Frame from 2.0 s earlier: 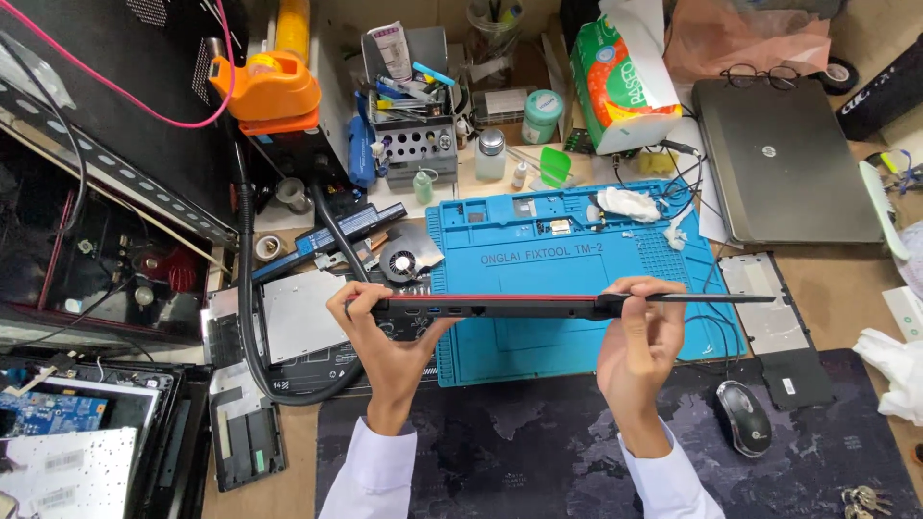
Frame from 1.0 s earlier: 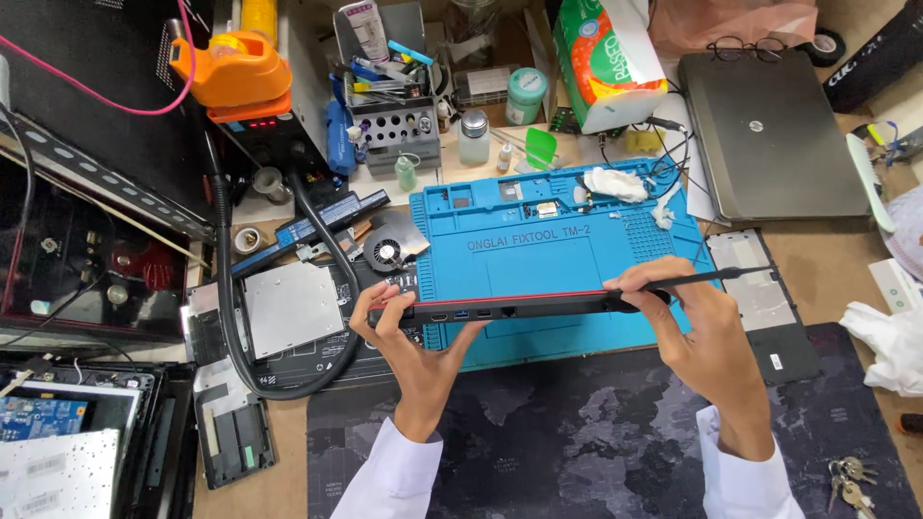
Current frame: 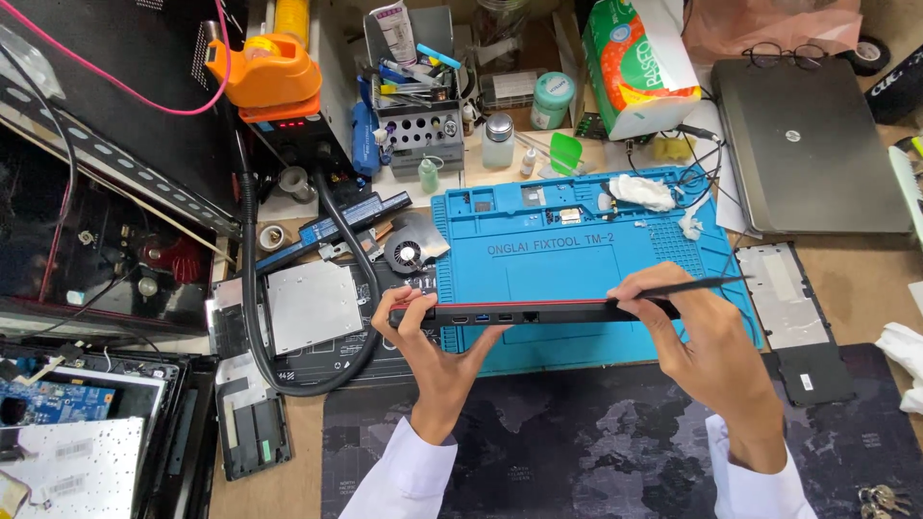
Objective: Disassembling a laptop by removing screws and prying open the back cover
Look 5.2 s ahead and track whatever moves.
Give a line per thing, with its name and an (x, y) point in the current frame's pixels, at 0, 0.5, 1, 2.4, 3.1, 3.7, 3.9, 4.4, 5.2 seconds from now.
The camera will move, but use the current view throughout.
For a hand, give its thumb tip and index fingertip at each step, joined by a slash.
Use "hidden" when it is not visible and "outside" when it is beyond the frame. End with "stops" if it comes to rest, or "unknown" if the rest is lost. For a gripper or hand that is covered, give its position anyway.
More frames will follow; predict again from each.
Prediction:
black laptop with red trim: (545, 311) (545, 315) (543, 312) (546, 316) (545, 312) (545, 310) (545, 306) (522, 286) (537, 276)
black plastic pry tool: (682, 287) (591, 251) (526, 233) (423, 246) (390, 265) (378, 233) (391, 243) (742, 266) (765, 249)
left hand: (506, 324)/(434, 300) (505, 326)/(435, 303) (504, 321)/(432, 298) (469, 307)/(381, 302) (449, 305)/(387, 298) (468, 308)/(378, 304) (472, 301)/(378, 297) (517, 294)/(551, 261) (553, 271)/(565, 245)
right hand: (635, 303)/(622, 300) (556, 298)/(550, 289) (514, 288)/(509, 282) (410, 293)/(412, 287) (390, 301)/(396, 296) (387, 285)/(389, 284) (392, 284)/(400, 288) (655, 252)/(664, 249) (716, 245)/(717, 248)

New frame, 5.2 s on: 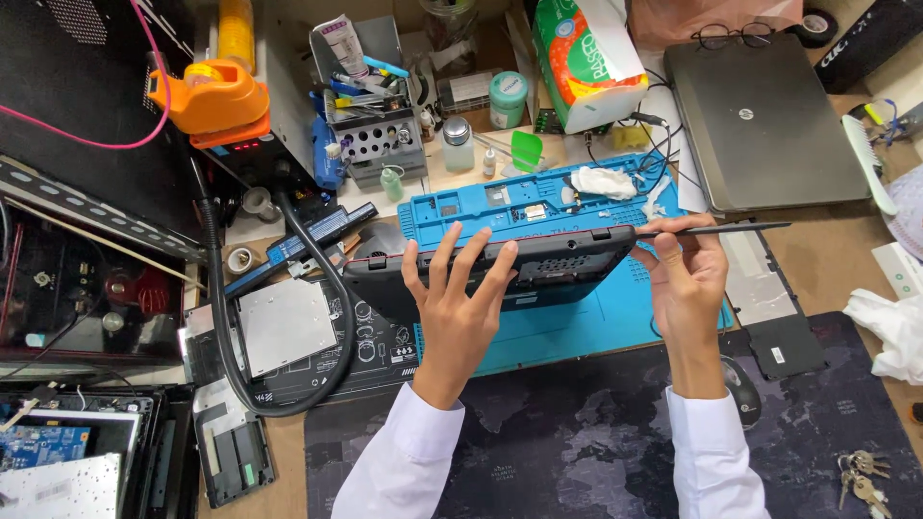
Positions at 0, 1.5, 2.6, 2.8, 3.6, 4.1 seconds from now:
black laptop with red trim: (493, 277) (495, 277) (489, 288) (474, 297) (451, 345) (456, 349)
black plastic pry tool: (714, 229) (663, 256) (623, 273) (653, 253) (601, 214) (589, 218)
left hand: (510, 269)/(516, 244) (509, 269)/(509, 246) (544, 268)/(537, 259) (504, 271)/(478, 251) (388, 286)/(362, 261) (367, 267)/(348, 242)
right hand: (668, 230)/(669, 232) (625, 267)/(624, 271) (563, 302)/(585, 281) (597, 294)/(640, 295) (554, 268)/(595, 265) (575, 238)/(555, 259)

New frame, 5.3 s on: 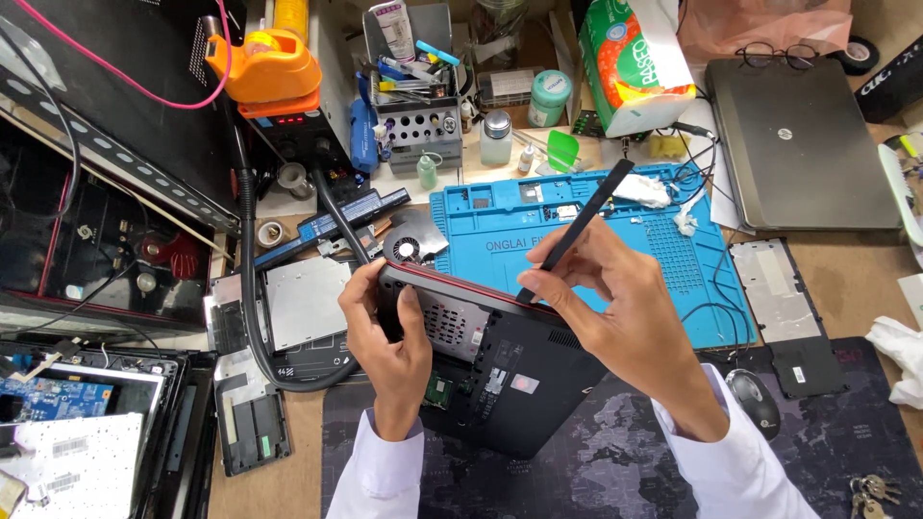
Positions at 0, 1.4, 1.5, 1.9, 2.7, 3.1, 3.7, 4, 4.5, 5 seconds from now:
black laptop with red trim: (487, 360) (498, 349) (499, 348) (504, 344) (507, 340) (510, 339) (495, 332) (485, 334) (465, 348) (542, 306)
black plastic pry tool: (577, 231) (639, 211) (652, 215) (641, 217) (718, 293) (698, 316) (597, 368) (600, 365) (571, 348) (628, 223)
left hand: (404, 291)/(379, 265) (415, 267)/(396, 241) (418, 262)/(402, 237) (427, 258)/(411, 234) (434, 253)/(419, 228) (439, 246)/(425, 224) (431, 235)/(418, 218) (425, 234)/(412, 220) (398, 254)/(385, 246) (420, 311)/(423, 294)
right hand: (525, 284)/(535, 261) (596, 257)/(605, 252) (604, 257)/(613, 251) (609, 259)/(615, 261) (669, 293)/(680, 292) (663, 306)/(667, 310) (587, 367)/(591, 371) (580, 368)/(582, 373) (527, 369)/(559, 370) (594, 302)/(636, 272)

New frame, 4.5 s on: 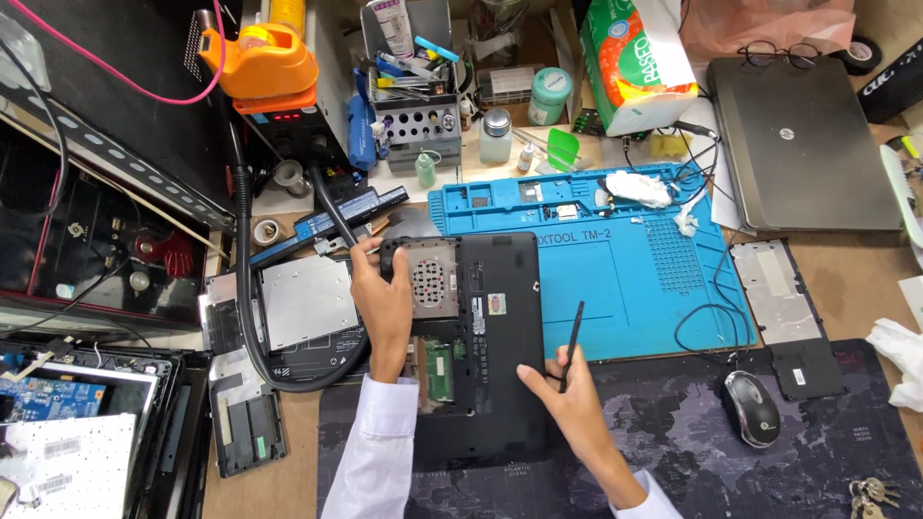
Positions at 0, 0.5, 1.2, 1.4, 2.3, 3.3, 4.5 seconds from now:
black laptop with red trim: (464, 346) (542, 304) (516, 282) (512, 285) (534, 296) (537, 300) (531, 294)
black plastic pry tool: (571, 346) (630, 220) (583, 192) (586, 201) (499, 227) (415, 220) (514, 227)
left hand: (397, 251)/(384, 243) (419, 308)/(422, 291) (422, 300)/(426, 290) (416, 296)/(404, 264) (407, 271)/(386, 282) (392, 289)/(389, 288) (401, 254)/(383, 275)
right hand: (526, 368)/(559, 368) (595, 301)/(637, 270) (563, 281)/(608, 241) (565, 290)/(609, 244) (480, 260)/(469, 248) (404, 252)/(401, 243) (506, 247)/(495, 245)

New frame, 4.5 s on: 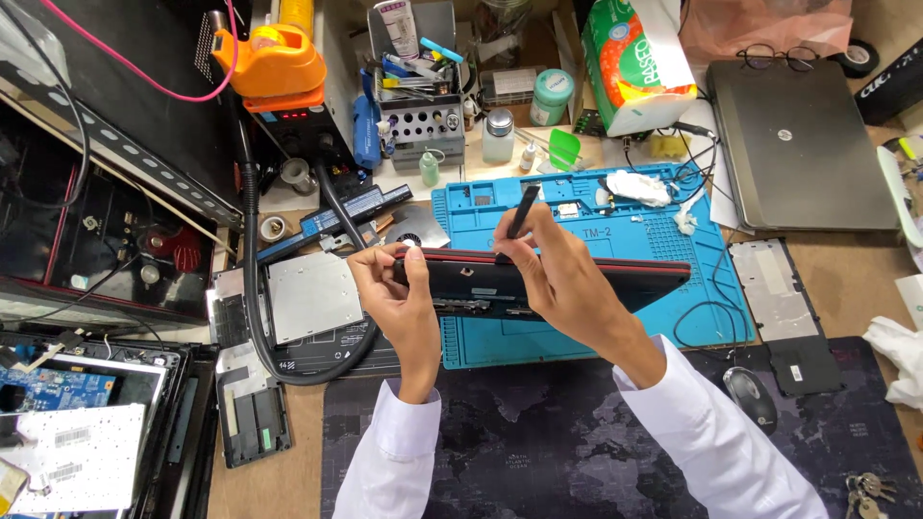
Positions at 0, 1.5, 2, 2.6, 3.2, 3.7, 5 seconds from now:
black laptop with red trim: (534, 287) (533, 285) (527, 285) (535, 284) (534, 280) (531, 282) (531, 261)
black plastic pry tool: (518, 221) (697, 229) (642, 218) (777, 229) (721, 275) (680, 294) (668, 296)
left hand: (407, 248)/(389, 268) (405, 243)/(391, 259) (407, 243)/(395, 258) (408, 246)/(399, 259) (407, 239)/(397, 255) (407, 241)/(395, 256) (422, 282)/(409, 247)
right hand: (510, 240)/(499, 239) (671, 247)/(660, 243) (621, 242)/(609, 238) (725, 245)/(734, 240) (683, 282)/(695, 281) (647, 307)/(652, 305) (657, 299)/(639, 300)

